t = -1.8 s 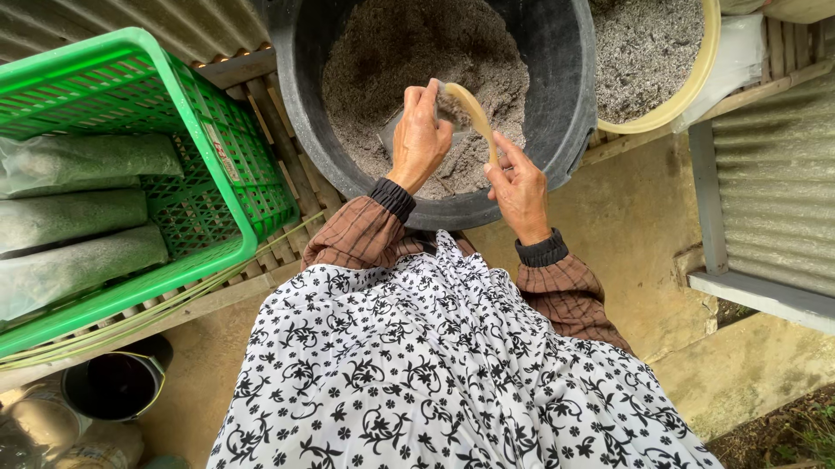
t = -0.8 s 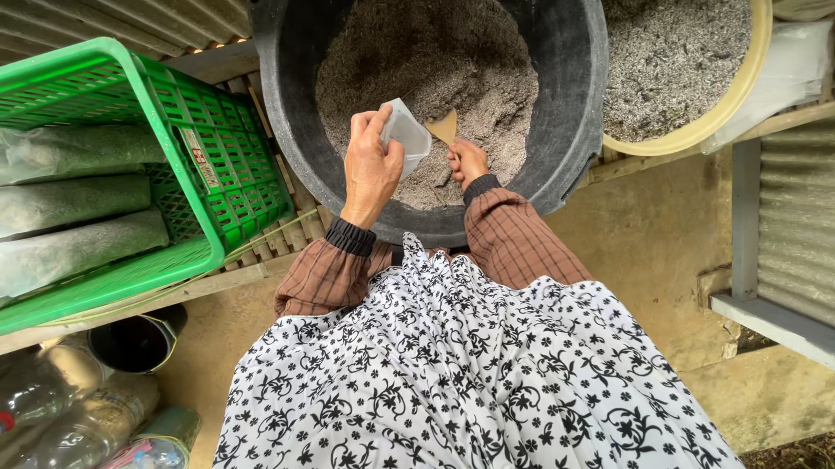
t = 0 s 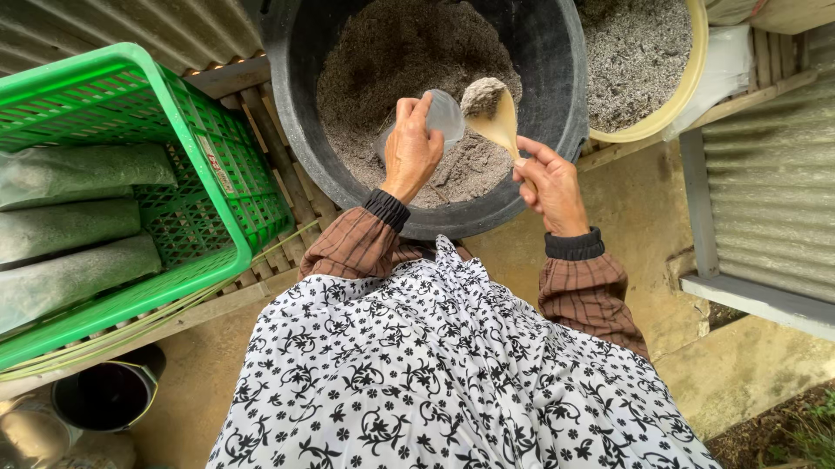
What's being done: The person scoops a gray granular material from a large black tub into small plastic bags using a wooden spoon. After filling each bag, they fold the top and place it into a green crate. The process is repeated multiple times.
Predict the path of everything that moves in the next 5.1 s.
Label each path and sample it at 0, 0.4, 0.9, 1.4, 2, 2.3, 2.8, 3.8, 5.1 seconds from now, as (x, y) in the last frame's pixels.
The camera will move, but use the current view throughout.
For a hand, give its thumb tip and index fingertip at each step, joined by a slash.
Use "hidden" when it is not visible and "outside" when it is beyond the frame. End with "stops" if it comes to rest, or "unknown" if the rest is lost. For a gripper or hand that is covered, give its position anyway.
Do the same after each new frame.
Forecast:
wooden spoon: (500, 125) (487, 129) (440, 106) (420, 111) (471, 130) (506, 131) (491, 146) (484, 145) (476, 148)
small clear plastic bag: (437, 121) (445, 125) (400, 134) (378, 145) (414, 136) (435, 136) (402, 147) (399, 150) (438, 140)
left hand: (429, 132)/(425, 94) (439, 136)/(434, 95) (386, 144)/(381, 106) (365, 158)/(358, 123) (406, 149)/(399, 112) (430, 148)/(424, 107) (443, 151)/(439, 109) (439, 154)/(439, 111) (438, 157)/(436, 112)
right hand: (521, 162)/(516, 142) (500, 174)/(506, 141) (460, 125)/(450, 121) (431, 127)/(426, 129) (492, 149)/(486, 143) (534, 157)/(526, 149) (515, 171)/(516, 159) (506, 167)/(504, 159) (502, 167)/(501, 161)

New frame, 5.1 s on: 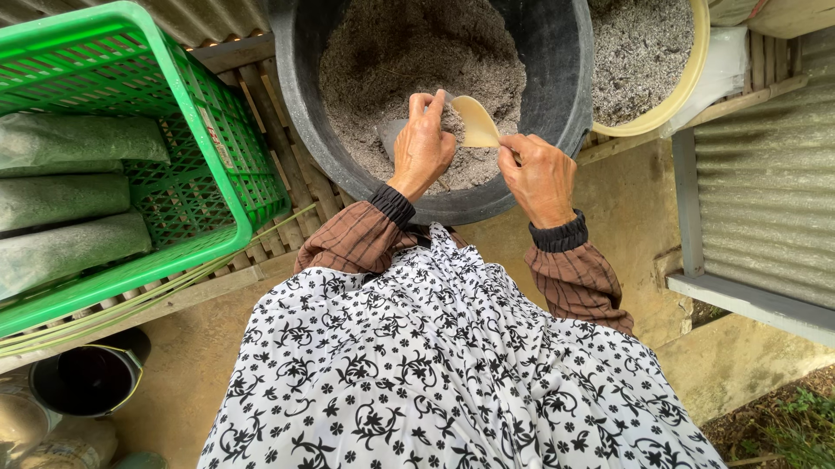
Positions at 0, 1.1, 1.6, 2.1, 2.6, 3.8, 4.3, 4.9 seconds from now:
wooden spoon: (480, 128) (461, 135) (459, 132) (464, 130) (462, 132) (478, 102) (493, 96) (468, 111)
small clear plastic bag: (441, 120) (441, 119) (441, 116) (439, 114) (437, 115) (397, 113) (417, 109) (425, 115)
left hand: (440, 137)/(440, 91) (436, 133)/(435, 92) (433, 130)/(432, 88) (432, 130)/(432, 91) (429, 132)/(430, 91) (383, 121)/(378, 86) (406, 122)/(402, 88) (424, 124)/(416, 88)
right hand: (506, 148)/(504, 142) (478, 159)/(478, 134) (478, 161)/(479, 138) (480, 163)/(479, 140) (482, 163)/(480, 140) (483, 113)/(481, 114) (513, 125)/(504, 118) (486, 153)/(481, 135)

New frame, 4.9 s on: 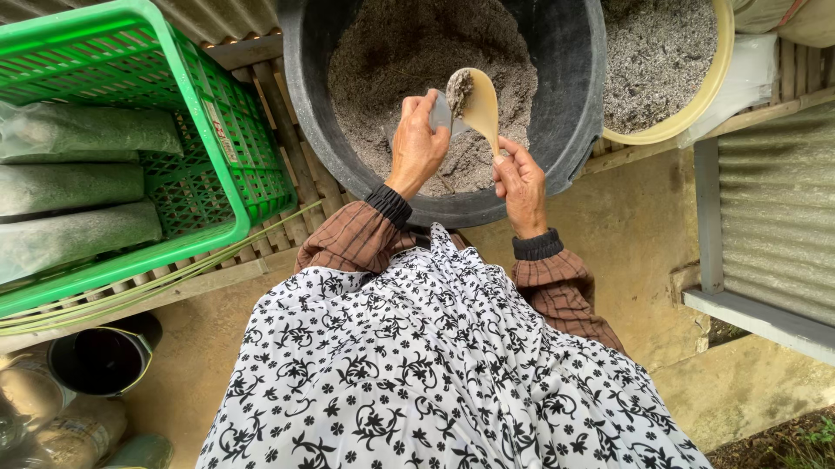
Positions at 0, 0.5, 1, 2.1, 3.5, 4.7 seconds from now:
wooden spoon: (483, 115) (474, 122) (508, 91) (508, 92) (474, 113) (491, 116)
small clear plastic bag: (440, 117) (437, 118) (418, 115) (432, 111) (419, 121) (447, 118)
left hand: (438, 127)/(431, 91) (435, 128)/(430, 89) (404, 128)/(401, 90) (419, 128)/(415, 91) (409, 124)/(405, 108) (444, 131)/(441, 94)
right hand: (499, 157)/(495, 139) (494, 165)/(499, 140) (513, 130)/(521, 115) (527, 128)/(520, 113) (490, 118)/(489, 124) (520, 151)/(519, 133)

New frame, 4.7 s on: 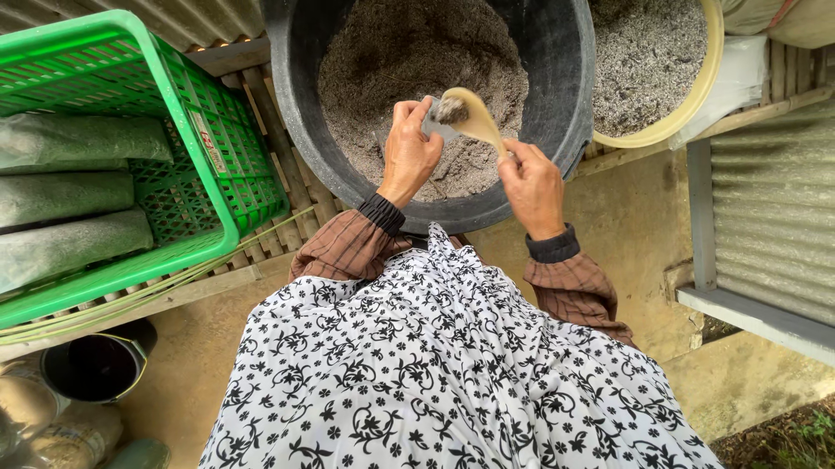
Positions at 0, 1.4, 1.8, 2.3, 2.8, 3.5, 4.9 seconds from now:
wooden spoon: (478, 121) (478, 109) (499, 108) (460, 125) (458, 77) (453, 91) (495, 87)
small clear plastic bag: (434, 122) (402, 122) (428, 120) (422, 120) (425, 126) (418, 132) (415, 113)
left hand: (432, 135)/(428, 98) (391, 134)/(386, 112) (419, 136)/(415, 105) (423, 136)/(414, 98) (413, 142)/(411, 103) (398, 132)/(405, 111) (417, 133)/(395, 91)
right hand: (506, 156)/(505, 139) (484, 130)/(482, 122) (515, 142)/(508, 130) (474, 170)/(478, 144) (447, 123)/(470, 102) (474, 120)/(463, 121) (515, 112)/(508, 100)

